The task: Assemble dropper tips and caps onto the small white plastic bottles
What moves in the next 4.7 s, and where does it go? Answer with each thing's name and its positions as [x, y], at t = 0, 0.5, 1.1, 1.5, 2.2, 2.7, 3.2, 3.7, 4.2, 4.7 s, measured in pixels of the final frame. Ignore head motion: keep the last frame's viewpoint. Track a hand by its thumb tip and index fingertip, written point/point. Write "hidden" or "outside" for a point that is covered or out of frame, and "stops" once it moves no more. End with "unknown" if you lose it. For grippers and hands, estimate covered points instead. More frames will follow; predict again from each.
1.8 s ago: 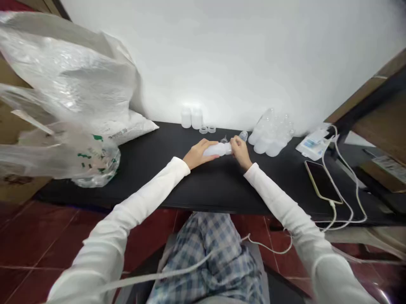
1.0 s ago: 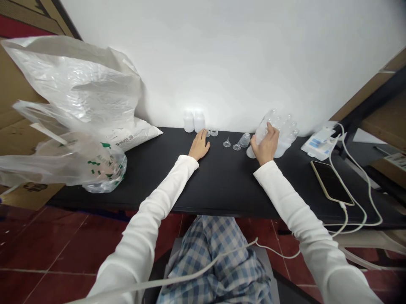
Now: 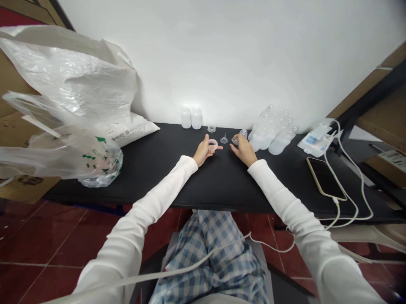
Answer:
translucent screw collar: [213, 144] [217, 146] [222, 145] [222, 146] [221, 149] [220, 150] [221, 150] [221, 149] [222, 148] [221, 145]
clear dropper tip: [235, 141] [220, 145] [223, 142] [223, 145] [221, 147] [221, 147] [221, 148] [222, 147] stops
left hand: [209, 130]/[213, 144] [216, 133]/[217, 141] [225, 146]/[218, 142] [224, 149]/[217, 144] [224, 146]/[219, 146] [221, 145]/[218, 146] [221, 148]/[217, 148] stops
right hand: [229, 142]/[231, 140] [219, 147]/[219, 146] [222, 144]/[222, 144] [219, 147]/[223, 146] stops

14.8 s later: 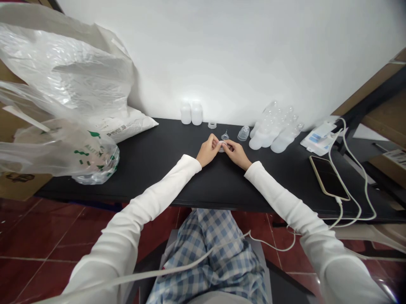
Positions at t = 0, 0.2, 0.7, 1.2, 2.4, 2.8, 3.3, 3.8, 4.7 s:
left hand: [222, 144]/[217, 144] [222, 144]/[217, 144] [221, 141]/[217, 143] [223, 147]/[220, 140] [225, 142]/[220, 141] [224, 139]/[222, 138] [225, 142]/[223, 137] [225, 145]/[222, 141] [213, 133]/[215, 136]
right hand: [220, 144]/[219, 144] [221, 144]/[219, 144] [221, 143]/[219, 143] [222, 142]/[221, 139] [222, 142]/[225, 144] [229, 140]/[223, 141] [231, 141]/[227, 140] [224, 146]/[224, 144] [224, 141]/[226, 141]

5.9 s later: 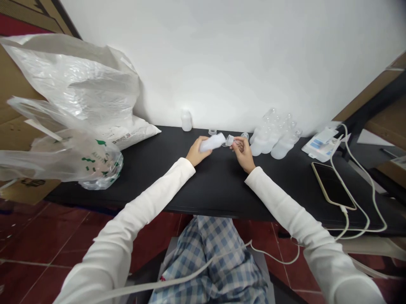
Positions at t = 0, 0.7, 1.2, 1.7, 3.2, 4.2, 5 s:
white plastic bottle body: [212, 143] [210, 150] [211, 149] [217, 151] [203, 136] [209, 143] [217, 153]
translucent screw collar: [229, 141] [224, 148] [225, 150] [232, 151] [213, 131] [222, 141] [229, 153]
clear dropper tip: [233, 142] [229, 148] [230, 151] [237, 151] [218, 127] [228, 139] hidden
clear dome cap: [245, 136] [245, 136] [245, 136] [245, 136] hidden [235, 137] [235, 152]
left hand: [212, 149]/[208, 139] [207, 138]/[208, 147] [211, 142]/[208, 145] [217, 158]/[220, 146] [206, 142]/[201, 132] [214, 149]/[210, 140] [220, 155]/[218, 148]
right hand: [232, 143]/[233, 139] [227, 148]/[227, 146] [221, 157]/[224, 146] [233, 140]/[231, 157] [235, 137]/[240, 127] [238, 135]/[237, 131] [228, 139]/[232, 150]

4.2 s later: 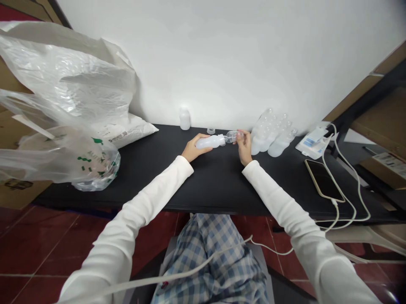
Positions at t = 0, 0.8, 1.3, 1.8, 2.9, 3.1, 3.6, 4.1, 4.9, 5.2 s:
white plastic bottle body: [209, 142] [216, 151] [216, 149] [221, 143] [247, 138] stops
translucent screw collar: [221, 140] [227, 152] [229, 147] [232, 138] [251, 130] [254, 128] stops
clear dome cap: [233, 136] [233, 151] [235, 146] [238, 135] [256, 123] [259, 121] stops
translucent screw collar: [211, 130] [211, 130] [211, 130] [211, 130] [211, 130] [213, 130] [213, 141] [212, 142] [219, 146] [221, 146]
left hand: [213, 148]/[209, 139] [220, 154]/[218, 147] [218, 144]/[215, 148] [220, 154]/[220, 137] [211, 138]/[213, 125] [212, 137]/[215, 129] [211, 136]/[209, 139] [208, 133]/[210, 141] [220, 139]/[221, 142] [223, 148]/[221, 141]
right hand: [237, 134]/[235, 130] [226, 138]/[230, 149] [231, 139]/[230, 143] [231, 133]/[234, 135] [240, 134]/[242, 121] [223, 145]/[217, 139] [221, 146]/[219, 142] [222, 147]/[218, 142] [218, 145]/[225, 141] [220, 143]/[224, 143]

